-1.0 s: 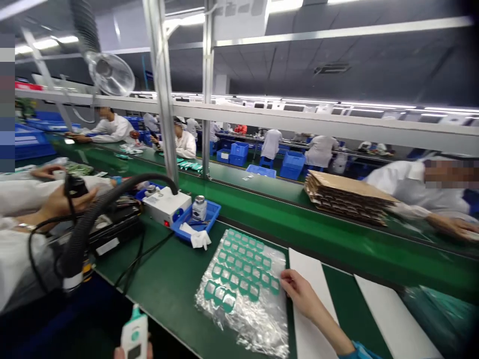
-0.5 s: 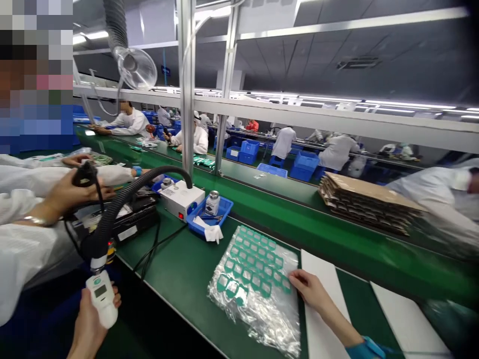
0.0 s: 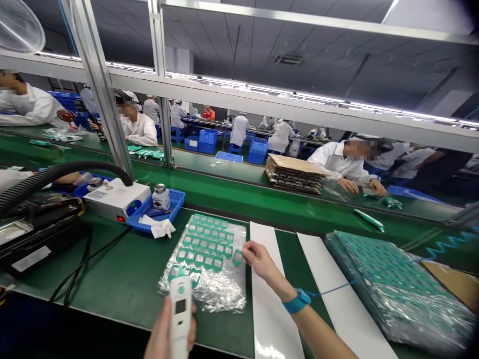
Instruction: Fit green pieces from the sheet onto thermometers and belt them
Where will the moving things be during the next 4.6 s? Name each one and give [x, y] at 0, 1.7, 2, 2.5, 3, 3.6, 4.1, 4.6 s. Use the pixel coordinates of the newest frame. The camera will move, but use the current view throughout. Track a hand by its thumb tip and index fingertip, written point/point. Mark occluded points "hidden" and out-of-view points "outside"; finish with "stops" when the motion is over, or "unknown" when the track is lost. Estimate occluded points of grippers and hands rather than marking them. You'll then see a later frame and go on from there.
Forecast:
white and green thermometer: [180, 317] [244, 324] [249, 314] [249, 312] stops
green display faceplate: [238, 257] [242, 314] [249, 303] [249, 305] [250, 305] [252, 305] [252, 296] [250, 297]
small clear protective film: hidden hidden hidden hidden hidden hidden [265, 293] [254, 291]
left hand: [173, 295]/[193, 307] [248, 308]/[248, 320] [248, 289]/[250, 293] [253, 297]/[249, 298] [256, 303]/[251, 302] [255, 301]/[251, 301] [249, 284]/[264, 308] [247, 284]/[260, 306]
right hand: [239, 248]/[244, 255] [279, 291]/[272, 287] [283, 289]/[276, 287] [281, 288]/[277, 288] [280, 284]/[278, 290] [279, 286]/[276, 290] [264, 284]/[266, 293] [256, 284]/[258, 293]

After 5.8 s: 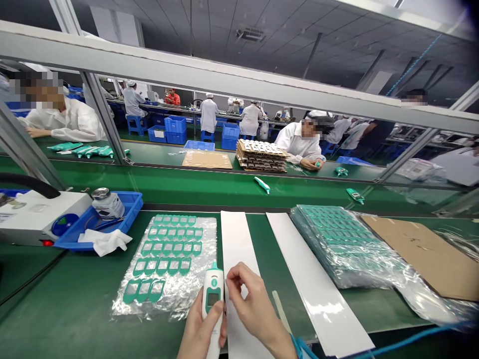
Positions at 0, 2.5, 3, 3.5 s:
white and green thermometer: [213, 311] [221, 187] [203, 185] [203, 185]
white and green thermometer: [262, 184] hidden hidden outside
right hand: [229, 284]/[229, 291] [225, 192]/[226, 192] [194, 266]/[184, 264] [188, 259]/[188, 263]

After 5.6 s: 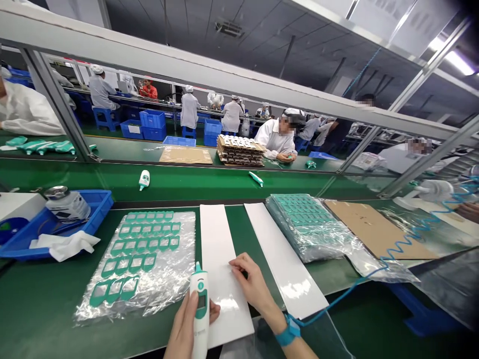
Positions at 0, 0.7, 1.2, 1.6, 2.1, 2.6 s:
small clear protective film: hidden hidden hidden [219, 281] [195, 295] [195, 296]
left hand: [204, 305]/[200, 296] [208, 307]/[201, 297] [202, 298]/[202, 296] [195, 282]/[211, 296] [190, 286]/[205, 301] [193, 289]/[206, 295]
right hand: [234, 268]/[228, 267] [229, 270]/[226, 274] [226, 273]/[223, 274] [219, 272]/[222, 279] [197, 287]/[202, 294] [199, 288]/[203, 297]

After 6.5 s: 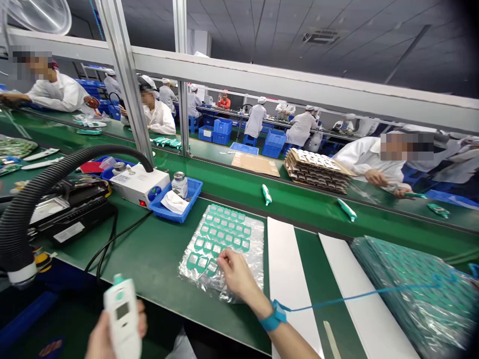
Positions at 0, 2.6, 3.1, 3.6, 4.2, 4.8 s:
white and green thermometer: [123, 319] hidden hidden [282, 319] [274, 314] [274, 313]
green display faceplate: [212, 268] hidden hidden [268, 315] [265, 300] [266, 300]
small clear protective film: hidden hidden hidden [310, 296] [275, 296] [273, 296]
right hand: [220, 259]/[220, 265] [313, 289]/[310, 294] [316, 293]/[311, 296] [310, 288]/[312, 295] [276, 289]/[279, 298] [274, 289]/[275, 298]

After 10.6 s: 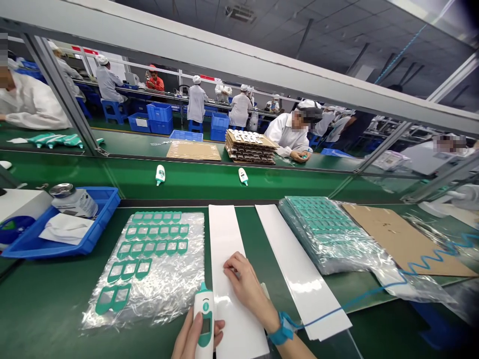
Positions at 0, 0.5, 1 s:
right hand: [229, 269]/[225, 273] [227, 271]/[221, 273] [213, 284]/[218, 288]

